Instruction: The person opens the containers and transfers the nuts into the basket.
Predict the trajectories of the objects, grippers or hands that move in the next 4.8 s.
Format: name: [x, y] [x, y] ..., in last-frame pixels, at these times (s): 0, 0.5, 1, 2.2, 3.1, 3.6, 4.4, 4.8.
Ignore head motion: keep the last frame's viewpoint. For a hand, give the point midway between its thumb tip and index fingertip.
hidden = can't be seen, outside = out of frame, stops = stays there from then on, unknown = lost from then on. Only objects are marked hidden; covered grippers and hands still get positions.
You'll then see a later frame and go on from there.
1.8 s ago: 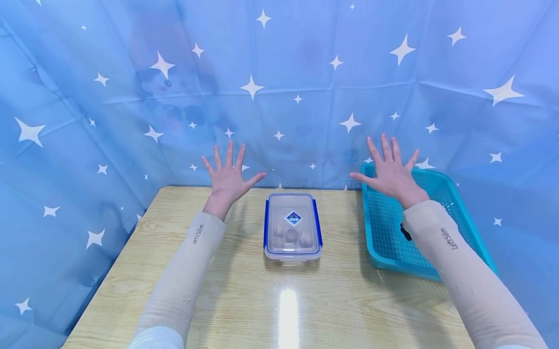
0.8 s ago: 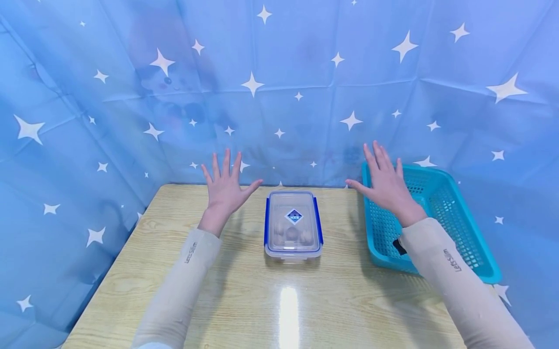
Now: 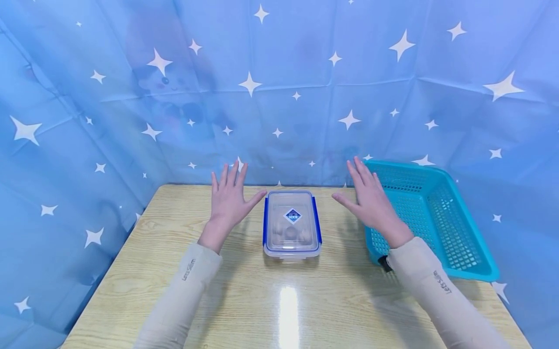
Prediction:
left hand: [262, 177] [265, 187] [270, 200] [276, 219] unknown
right hand: [347, 178] [340, 188] [332, 197] [325, 215] [324, 221] stops

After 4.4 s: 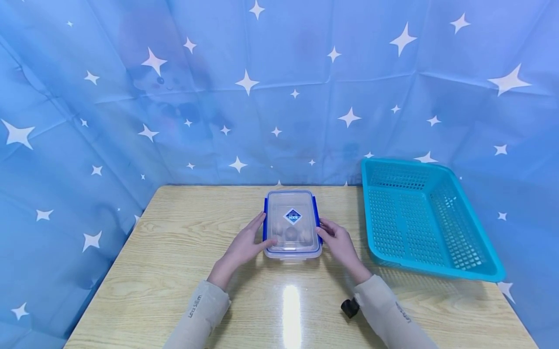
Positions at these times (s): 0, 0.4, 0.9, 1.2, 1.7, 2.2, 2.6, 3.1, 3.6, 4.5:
right hand: [325, 223] [326, 223] [327, 222] [325, 221] [332, 223] [331, 219] [324, 224] [316, 231] stops

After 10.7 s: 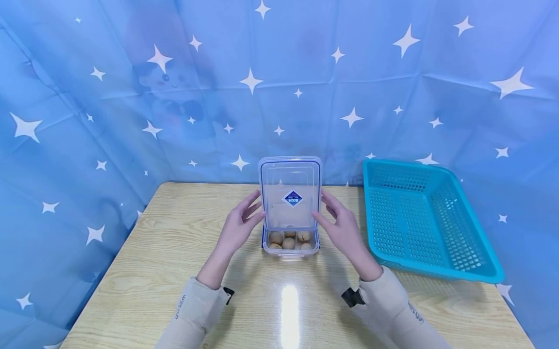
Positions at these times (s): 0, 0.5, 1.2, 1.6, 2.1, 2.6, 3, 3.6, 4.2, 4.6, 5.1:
clear plastic lid with blue seal: [291, 195] [292, 188] [290, 192] [287, 193] [286, 191] [279, 190] [268, 191] [247, 197] [221, 215] [219, 224] [219, 229]
left hand: [268, 201] [262, 191] [264, 194] [264, 193] [265, 198] [259, 201] [247, 203] [225, 211] [200, 230] [198, 237] [198, 245]
right hand: [325, 200] [327, 192] [327, 196] [324, 197] [321, 199] [313, 202] [300, 207] [277, 215] [247, 233] [241, 237] [237, 241]

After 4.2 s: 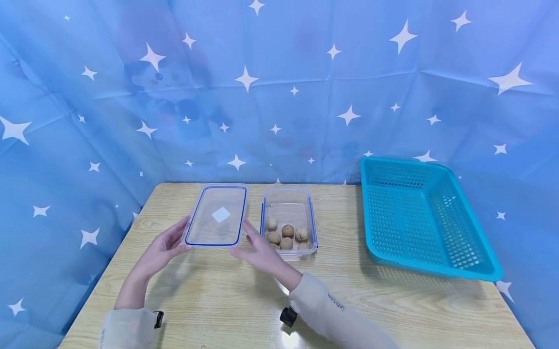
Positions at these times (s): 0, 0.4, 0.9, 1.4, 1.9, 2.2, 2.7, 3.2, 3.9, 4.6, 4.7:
clear plastic lid with blue seal: [218, 216] [215, 225] [215, 230] stops
left hand: [196, 231] [194, 238] [195, 246] [195, 239] [220, 222] [243, 216] [273, 225] [276, 231] stops
right hand: [244, 233] [238, 238] [234, 242] [234, 239] [244, 226] [263, 215] [285, 210] [289, 213] [284, 217] [279, 223] [280, 224]

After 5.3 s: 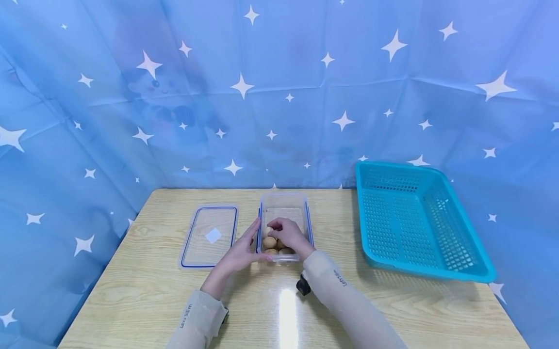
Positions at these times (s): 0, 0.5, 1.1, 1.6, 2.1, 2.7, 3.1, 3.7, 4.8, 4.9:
pale walnut: [268, 231] [269, 231] [269, 223] [274, 213] [298, 193] [333, 175] [354, 166] [378, 173] [368, 209] [368, 206]
right hand: [274, 229] [274, 228] [276, 221] [282, 211] [306, 190] [343, 172] [365, 161] [388, 168] [377, 204] [378, 202]

